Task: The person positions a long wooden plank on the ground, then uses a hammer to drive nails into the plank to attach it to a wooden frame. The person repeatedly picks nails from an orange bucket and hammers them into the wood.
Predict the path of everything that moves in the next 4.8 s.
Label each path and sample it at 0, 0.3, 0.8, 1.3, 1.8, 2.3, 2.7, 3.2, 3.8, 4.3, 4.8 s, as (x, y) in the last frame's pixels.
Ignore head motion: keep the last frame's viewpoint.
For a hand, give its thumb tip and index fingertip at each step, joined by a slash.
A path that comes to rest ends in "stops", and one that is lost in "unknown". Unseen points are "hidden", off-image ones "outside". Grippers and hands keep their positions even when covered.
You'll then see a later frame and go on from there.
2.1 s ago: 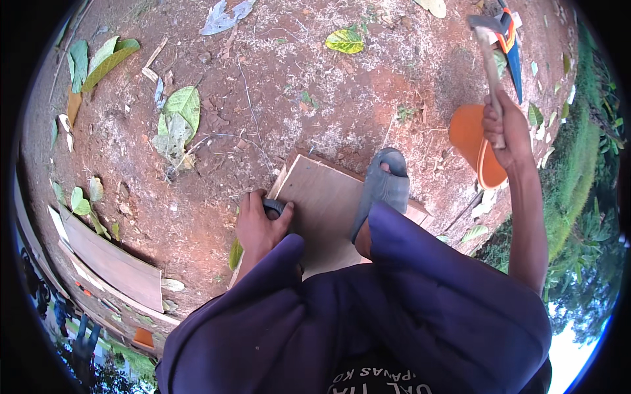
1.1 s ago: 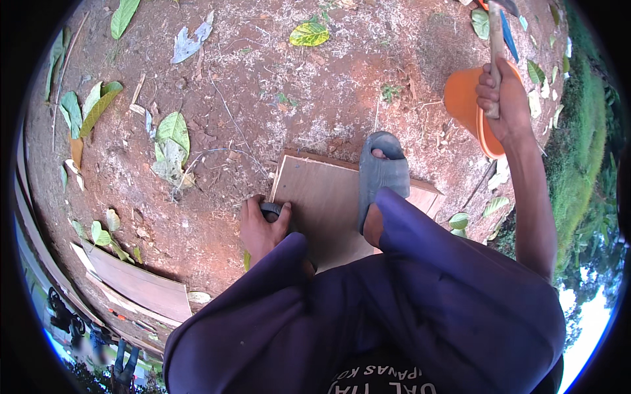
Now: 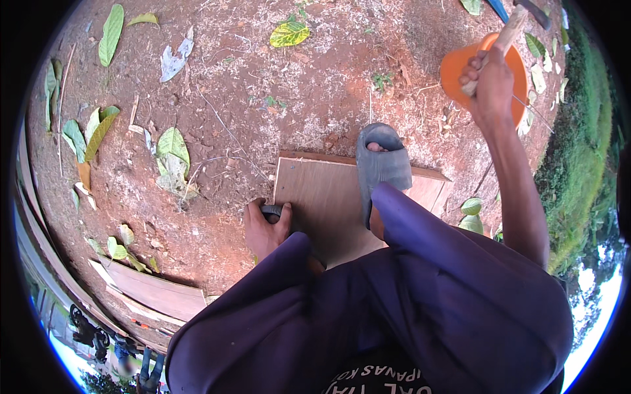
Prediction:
wooden-handled hammer: (503, 41) (415, 65) (344, 134) (339, 86) (319, 75) (304, 61) (330, 58) (465, 215) (322, 307) (525, 144) (535, 130)
left hand: (287, 208)/(262, 204) (286, 205)/(262, 201) (291, 205)/(265, 202) (293, 204)/(272, 200) (295, 207)/(277, 203) (296, 182)/(292, 157) (283, 172)/(286, 161) (330, 126)/(324, 108) unknown
right hand: (491, 47)/(479, 58) (424, 89)/(421, 113) (370, 165)/(381, 178) (363, 120)/(373, 110) (338, 87)/(358, 86) (335, 72)/(341, 69) (335, 105)/(334, 103) (438, 249)/(433, 255) (286, 306)/(275, 303) (522, 173)/(499, 156) (188, 313)/(182, 294)

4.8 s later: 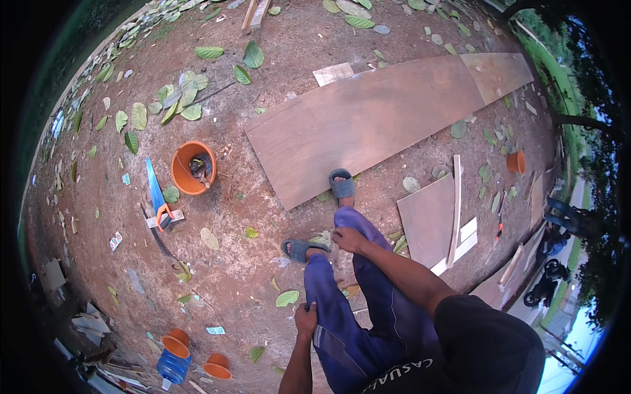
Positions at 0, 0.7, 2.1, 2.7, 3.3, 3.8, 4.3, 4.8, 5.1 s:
long framed plywood panel: (399, 106) (399, 106) (388, 134) (399, 124) (421, 86) (424, 69) (426, 54) (432, 52) (435, 49)
left hand: (314, 304)/(310, 307) (346, 241)/(342, 249) (428, 212)/(422, 214) (415, 177)/(402, 161) (430, 95)/(420, 73) (409, 58)/(407, 39) (388, 42)/(384, 26) (398, 38)/(375, 22) (459, 28)/(445, 13)
right hand: (334, 240)/(338, 239) (395, 213)/(392, 218) (427, 138)/(416, 139) (444, 134)/(426, 138) (447, 91)/(433, 97) (425, 52)/(414, 58) (451, 126)/(448, 135) (478, 143)/(469, 151) (485, 147)/(477, 152)

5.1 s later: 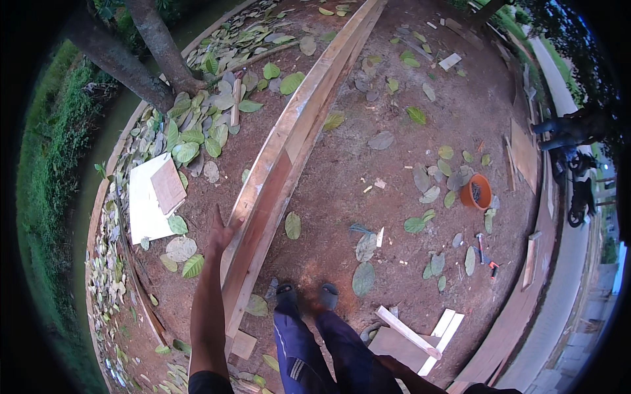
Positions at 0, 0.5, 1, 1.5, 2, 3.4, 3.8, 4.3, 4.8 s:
long framed plywood panel: (281, 167) (288, 162) (316, 155) (334, 133) (340, 135) (379, 128) (357, 143) (346, 146) (379, 166)
left hand: (241, 223)/(215, 209) (249, 211)/(237, 211) (254, 229)/(254, 239) (257, 237)/(257, 251) (277, 201)/(275, 216) (308, 212)/(313, 207) (309, 198)/(309, 194) (309, 177)/(310, 174) (367, 222)/(359, 216)
right hand: (372, 358)/(368, 360) (382, 273)/(386, 273) (346, 119)/(351, 129) (353, 78)/(348, 89) (366, 83)/(357, 93) (398, 67)/(395, 80) (394, 57)/(391, 68) (387, 55)/(384, 63) (427, 73)/(419, 81)

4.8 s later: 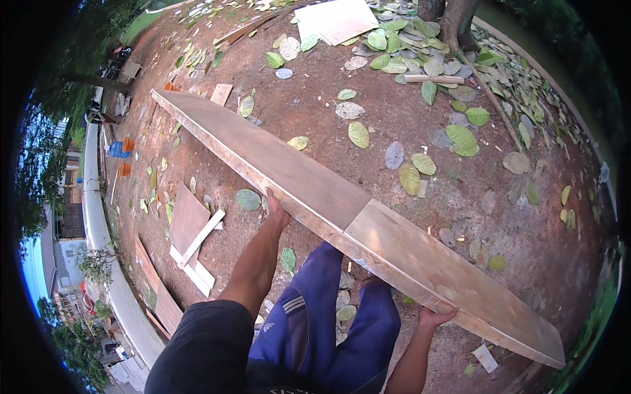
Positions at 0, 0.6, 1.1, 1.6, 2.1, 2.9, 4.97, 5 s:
long framed plywood panel: (340, 217) (339, 253) (363, 259) (390, 217) (304, 225) stops
left hand: (267, 185)/(284, 186) (259, 213)/(277, 212) (257, 208)/(273, 209) (302, 146)/(311, 153) (320, 174)/(316, 181) (302, 325)/(300, 315) (325, 336)/(334, 333) (330, 334)/(339, 332)
right hand: (459, 304)/(453, 292) (452, 328)/(445, 317) (453, 323)/(444, 314) (483, 257)/(471, 260) (438, 302)/(430, 306) (475, 290)/(470, 294) (311, 278)/(326, 267) (311, 270)/(323, 259)

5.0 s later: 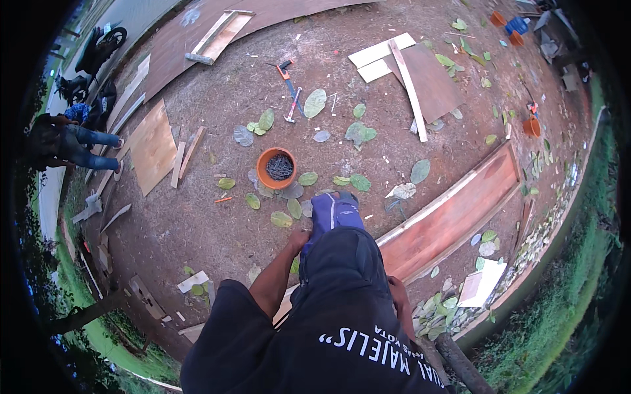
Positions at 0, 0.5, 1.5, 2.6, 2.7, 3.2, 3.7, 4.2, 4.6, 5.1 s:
left hand: (313, 232)/(309, 232) (286, 259)/(287, 262) (261, 231)/(263, 232) (232, 248)/(249, 248) (233, 248)/(250, 249) (227, 250)/(250, 258) (239, 254)/(252, 258) (237, 267)/(249, 267) (226, 291)/(237, 291) (213, 306)/(226, 305)
right hand: (384, 278)/(382, 278) (398, 273)/(397, 274) (369, 235)/(368, 234) (347, 260)/(348, 261) (348, 262)/(349, 263) (348, 258)/(350, 258) (324, 260)/(317, 260) (320, 255)/(315, 257) (313, 274)/(311, 275) (299, 276)/(302, 274)

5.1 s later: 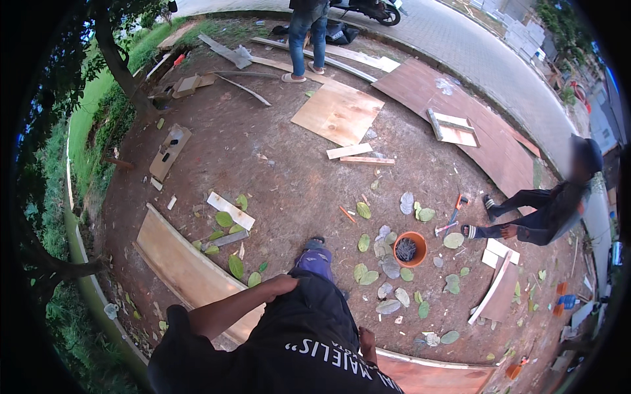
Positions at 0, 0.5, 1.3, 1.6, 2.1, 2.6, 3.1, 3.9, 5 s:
short thick wooden plank: (368, 161) (368, 161) (368, 161) (368, 161) (368, 161) (367, 164) (362, 192) (319, 301) outside
left hand: (305, 280)/(297, 287) (258, 240)/(260, 251) (312, 215)/(311, 215) (338, 222)/(334, 219) (370, 230)/(362, 223) (374, 218)/(367, 211) (337, 232)/(332, 229) (246, 192)/(240, 191) (330, 321)/(334, 314)
right hand: (359, 327)/(357, 327) (338, 294)/(338, 299) (322, 232)/(334, 236) (339, 221)/(347, 227) (361, 175)/(367, 173) (357, 169)/(361, 168) (363, 198)/(365, 202) (311, 312)/(316, 294) (292, 390)/(281, 391)

